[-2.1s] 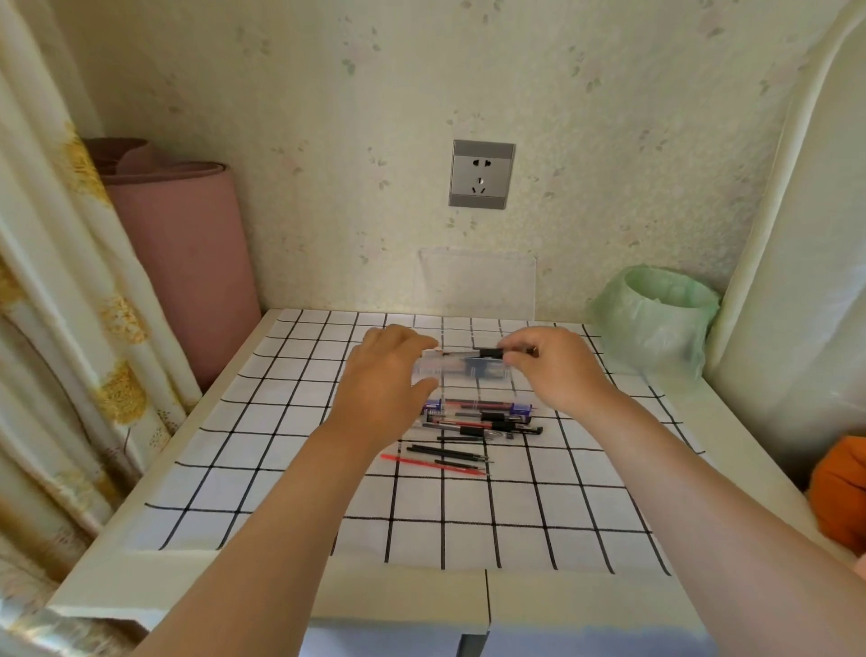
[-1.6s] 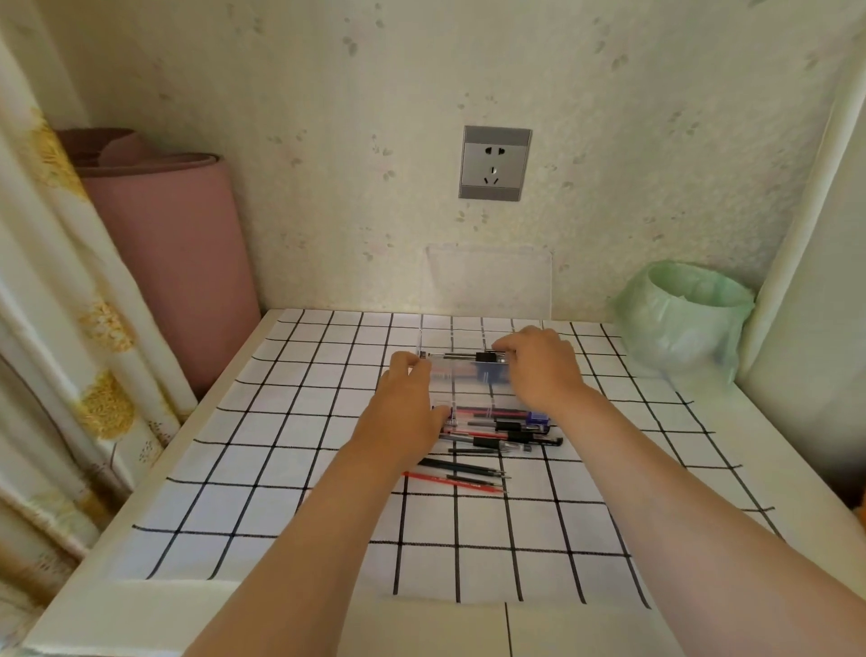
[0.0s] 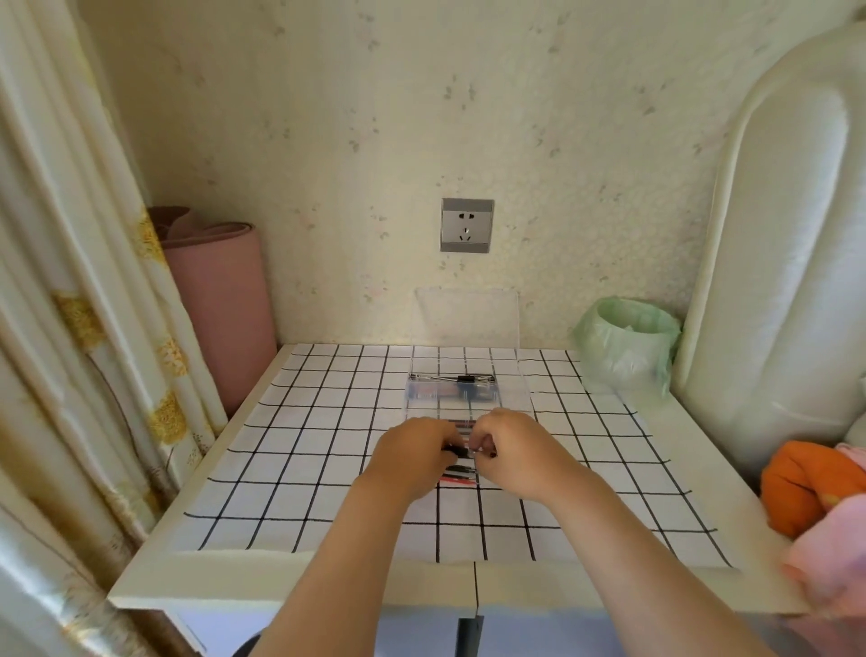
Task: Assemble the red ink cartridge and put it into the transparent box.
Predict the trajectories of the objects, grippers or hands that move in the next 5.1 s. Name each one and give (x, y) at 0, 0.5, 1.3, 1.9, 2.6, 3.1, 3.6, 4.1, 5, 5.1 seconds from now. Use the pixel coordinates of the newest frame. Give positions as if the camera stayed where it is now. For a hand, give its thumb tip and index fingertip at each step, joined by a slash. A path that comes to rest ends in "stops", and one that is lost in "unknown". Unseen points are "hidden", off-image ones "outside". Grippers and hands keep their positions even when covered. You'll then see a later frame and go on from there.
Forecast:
clear pen with black grip: (455, 450) (450, 456) (442, 446) (446, 442) (435, 442) (445, 444) (434, 438) (433, 438) (434, 436) (422, 431)
clear pen cap with black clip: (479, 452) (471, 459) (467, 452) (471, 450) (506, 456) hidden hidden hidden hidden hidden
left hand: (453, 446)/(466, 443) (458, 456)/(454, 462) (453, 451)/(457, 454) (460, 449)/(464, 451) (444, 449)/(447, 444) (457, 446)/(461, 442) (446, 438)/(450, 440) (437, 429)/(439, 446) (454, 441)/(454, 434) (437, 436)/(442, 428)
right hand: (478, 454)/(468, 446) (469, 459)/(479, 476) (463, 450)/(474, 467) (467, 448)/(479, 468) (514, 456)/(493, 451) (479, 442)/(468, 437) (452, 453)/(459, 426) (449, 447)/(451, 426) (476, 438)/(476, 437) (487, 436)/(486, 436)

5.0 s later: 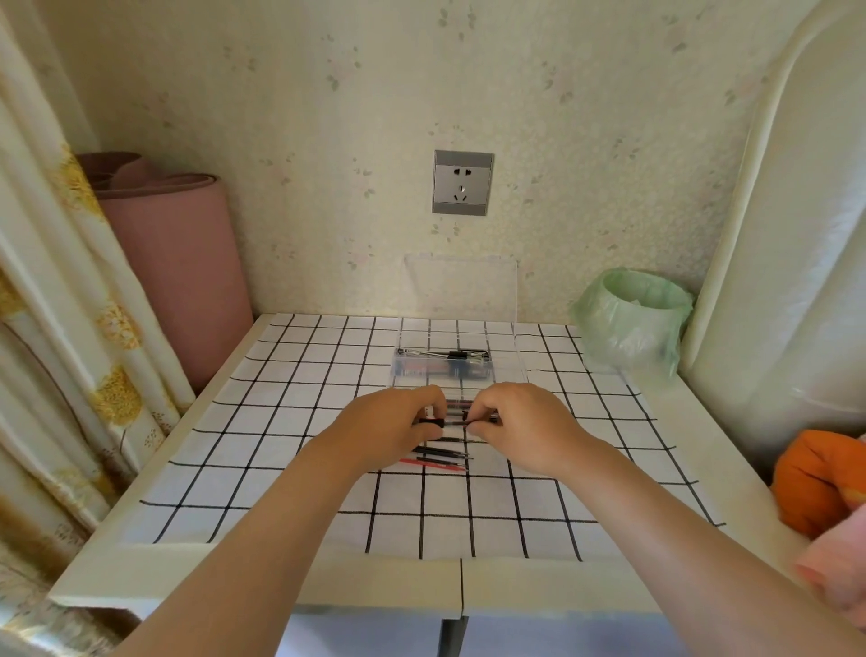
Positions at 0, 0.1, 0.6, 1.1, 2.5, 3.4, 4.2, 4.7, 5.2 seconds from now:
clear pen with black grip: (419, 420) (407, 413) (407, 402) (418, 419) (406, 402) (407, 403) (408, 402) (407, 387) (407, 405)
black ink refill: (453, 423) (448, 420) (448, 423) (440, 441) stops
black ink refill: hidden hidden hidden hidden (466, 407) hidden (462, 391) (456, 356) (479, 398)
left hand: (442, 425)/(442, 418) (423, 419)/(429, 411) (428, 409)/(431, 399) (429, 420)/(434, 415) (411, 400)/(418, 371) (415, 401)/(418, 373) (417, 402)/(419, 374) (426, 382)/(430, 362) (432, 402)/(439, 400)
right hand: (467, 423)/(466, 421) (478, 421)/(477, 420) (477, 424)/(478, 424) (485, 439)/(481, 436) (464, 395)/(451, 390) (471, 381)/(459, 387) (479, 380)/(472, 394) (468, 362)/(455, 353) (494, 404)/(473, 396)

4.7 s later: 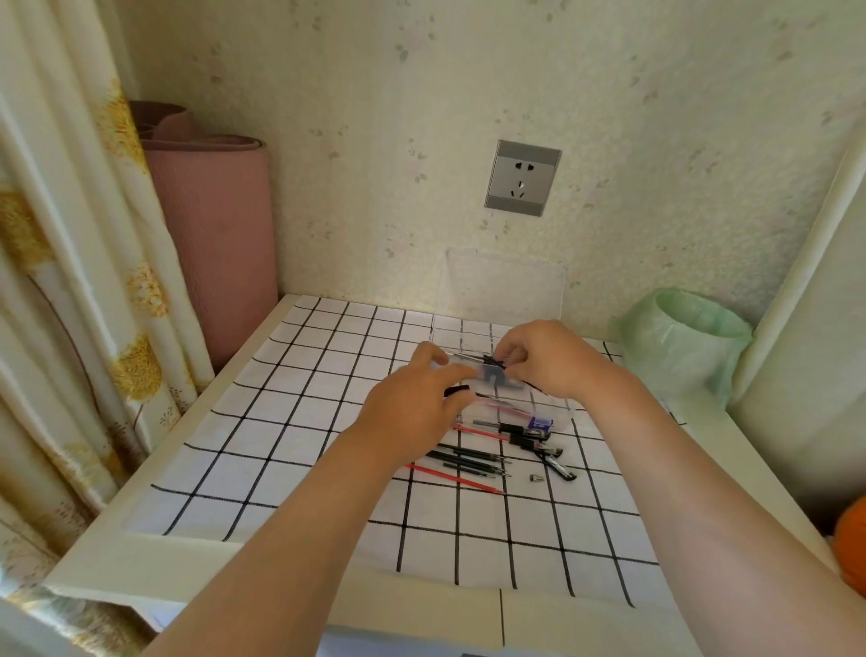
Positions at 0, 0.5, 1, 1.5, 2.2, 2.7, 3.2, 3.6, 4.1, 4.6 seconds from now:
clear pen with black grip: (448, 392) (450, 412) (455, 411) (455, 416) (464, 421) (464, 428) (472, 438) (470, 436) stops
small silver pen tip cone: (536, 478) (536, 478) (536, 478) (536, 478) (536, 478) (536, 478) (535, 480) (505, 438) (499, 441) (494, 436)
black ink refill: (498, 363) (529, 413) (526, 418) (527, 424) (522, 428) hidden hidden hidden hidden hidden
left hand: (472, 389)/(474, 367) (478, 412)/(484, 411) (477, 411)/(481, 425) (476, 410)/(488, 428) (486, 422)/(499, 424) (486, 429)/(504, 418) (494, 444)/(508, 449) (487, 442)/(501, 447) (493, 441)/(503, 444) (486, 438)/(497, 443)
right hand: (512, 371)/(497, 360) (545, 421)/(522, 410) (540, 417)/(514, 410) (544, 421)/(519, 413) (544, 433)/(539, 428) (549, 447)/(526, 428) (535, 483)/(526, 474) (512, 449)/(509, 443) (505, 449)/(500, 441) (499, 442)/(495, 431)

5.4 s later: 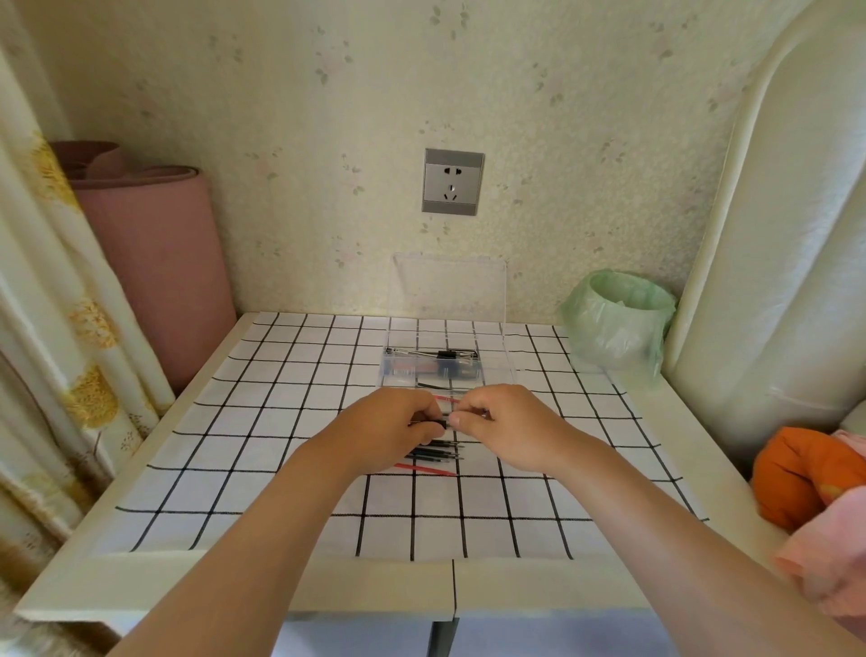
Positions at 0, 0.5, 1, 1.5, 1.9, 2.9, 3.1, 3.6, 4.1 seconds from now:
clear pen cap with black clip: (509, 447) (509, 447) (509, 447) (509, 447) (509, 447) (496, 424) (484, 418) (470, 410) (448, 409)
left hand: (443, 424)/(443, 429) (443, 422)/(445, 427) (443, 423)/(446, 424) (445, 424)/(450, 423) (442, 416)/(446, 414) (443, 419)/(448, 418) (443, 419)/(446, 420) (438, 410)/(440, 421) (422, 409)/(428, 411)
right hand: (449, 417)/(456, 429) (449, 419)/(451, 425) (453, 426)/(454, 424) (452, 425)/(451, 429) (502, 397)/(500, 411) (481, 428)/(473, 419) (469, 424)/(462, 416) (454, 414)/(446, 409) (434, 410)/(425, 419)

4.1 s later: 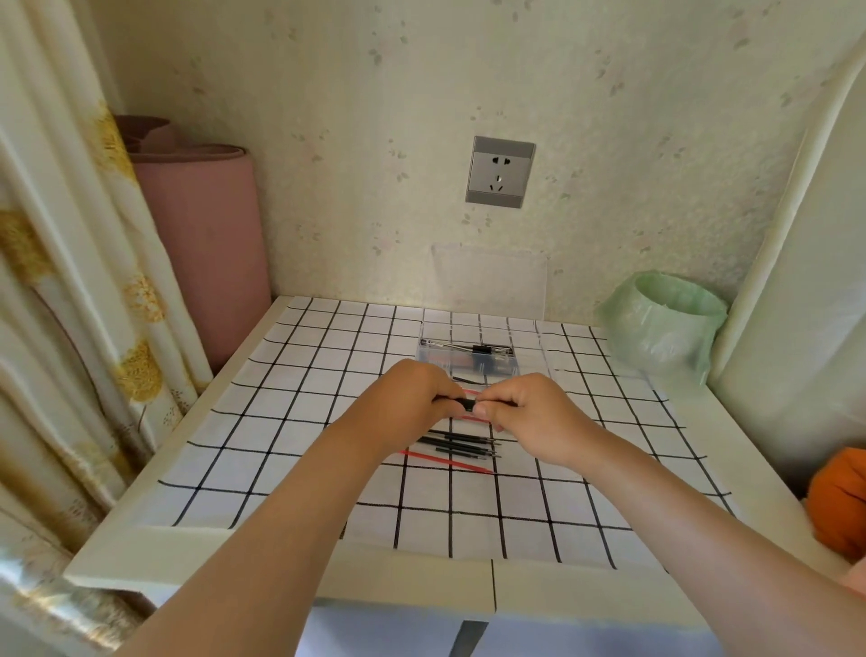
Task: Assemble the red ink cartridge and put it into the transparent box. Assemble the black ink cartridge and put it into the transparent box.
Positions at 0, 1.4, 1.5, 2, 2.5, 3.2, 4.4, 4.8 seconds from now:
clear pen with black grip: (456, 401) (467, 347) (471, 346) stops
clear pen with black grip: (495, 422) (495, 422) (495, 422) (490, 421) (496, 417) (477, 414) (462, 420) (465, 417)
clear pen cap with black clip: (491, 405) (492, 354) (497, 351) (507, 350) stops
clear pen cap with black clip: (537, 432) (537, 432) (537, 432) (528, 425) (530, 420) (504, 417) hidden hidden
red ink refill: hidden (467, 417) (467, 417) (483, 419) (491, 416) hidden hidden hidden
left hand: (464, 403)/(469, 406) (445, 402)/(433, 349) (445, 401)/(432, 348) (464, 420)/(473, 402) (491, 417)/(500, 396) (481, 409)/(487, 412) (468, 414)/(473, 410) (478, 419)/(483, 411)
right hand: (475, 405)/(465, 414) (479, 355)/(472, 345) (489, 354)/(476, 341) (520, 419)/(506, 414) (520, 421)/(512, 414) (498, 412)/(503, 433) (517, 432)/(499, 414) (501, 420)/(492, 423)

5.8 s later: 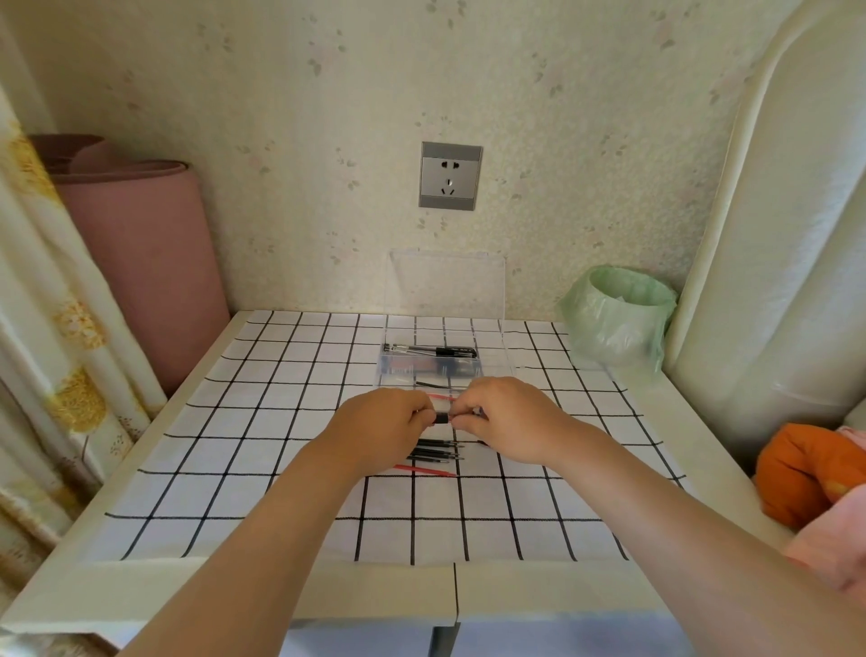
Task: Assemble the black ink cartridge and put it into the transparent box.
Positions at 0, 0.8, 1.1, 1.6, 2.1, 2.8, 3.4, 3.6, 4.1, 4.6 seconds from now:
clear pen with black grip: (425, 416) (362, 393) (372, 379) (402, 414) (403, 429) (388, 400) (394, 394) (397, 397) (400, 407) (411, 408)
red ink refill: (451, 417) (440, 399) (434, 405) (439, 425) (428, 439) stops
red ink refill: (451, 399) (451, 399) (451, 399) (451, 399) (451, 399) (451, 399) (436, 365) (436, 350) (460, 400) (459, 409)
left hand: (432, 406)/(431, 419) (417, 396)/(389, 393) (390, 380)/(387, 370) (416, 414)/(418, 411) (435, 470)/(425, 429) (406, 402)/(404, 358) (411, 388)/(411, 368) (410, 395)/(414, 398) (412, 406)/(433, 401) (420, 404)/(440, 406)
right hand: (448, 422)/(444, 415) (477, 403)/(474, 402) (476, 405)/(473, 405) (472, 426)/(474, 414) (466, 437)/(471, 426) (453, 388)/(448, 387) (454, 370)/(456, 372) (456, 361)/(446, 356) (476, 406)/(463, 401) (480, 410)/(465, 410)

